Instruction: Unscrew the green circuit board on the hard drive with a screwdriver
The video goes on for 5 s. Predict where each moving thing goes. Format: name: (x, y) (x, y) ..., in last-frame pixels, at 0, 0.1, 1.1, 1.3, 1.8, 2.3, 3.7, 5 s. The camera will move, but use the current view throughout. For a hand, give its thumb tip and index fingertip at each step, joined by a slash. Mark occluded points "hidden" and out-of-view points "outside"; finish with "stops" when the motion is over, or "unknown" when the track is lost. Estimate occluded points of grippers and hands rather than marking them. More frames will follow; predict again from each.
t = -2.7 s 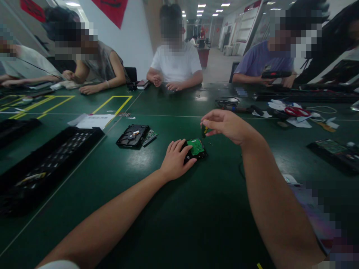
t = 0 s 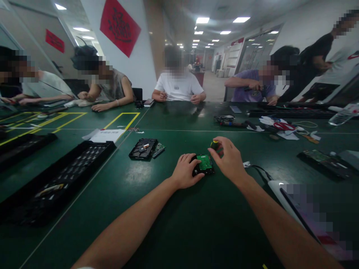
yellow and black screwdriver: (214, 146) (216, 150) (228, 162) stops
hard drive with green circuit board: (203, 165) (204, 167) (206, 175) (207, 176) stops
left hand: (203, 175)/(201, 162) (203, 178)/(203, 164) (207, 189)/(206, 171) (207, 189)/(206, 171) (206, 189)/(207, 171) (206, 189)/(206, 172) (206, 189)/(206, 172) (209, 191)/(207, 173)
right hand: (211, 149)/(213, 140) (214, 154)/(217, 143) (223, 164)/(227, 152) (223, 165)/(227, 152) (224, 165)/(223, 154) (225, 167)/(223, 156) (225, 167)/(225, 158) (224, 167)/(226, 153)

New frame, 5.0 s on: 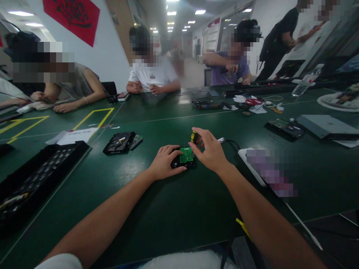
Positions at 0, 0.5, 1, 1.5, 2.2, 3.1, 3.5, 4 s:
yellow and black screwdriver: (194, 139) (209, 133) (231, 151) (216, 137) (202, 135) (198, 137) (194, 139) (196, 139)
right hand: (192, 143)/(192, 129) (203, 134)/(210, 127) (228, 148)/(236, 145) (209, 135)/(218, 128) (195, 138)/(204, 124) (193, 140)/(200, 126) (190, 142)/(194, 128) (192, 141)/(196, 128)

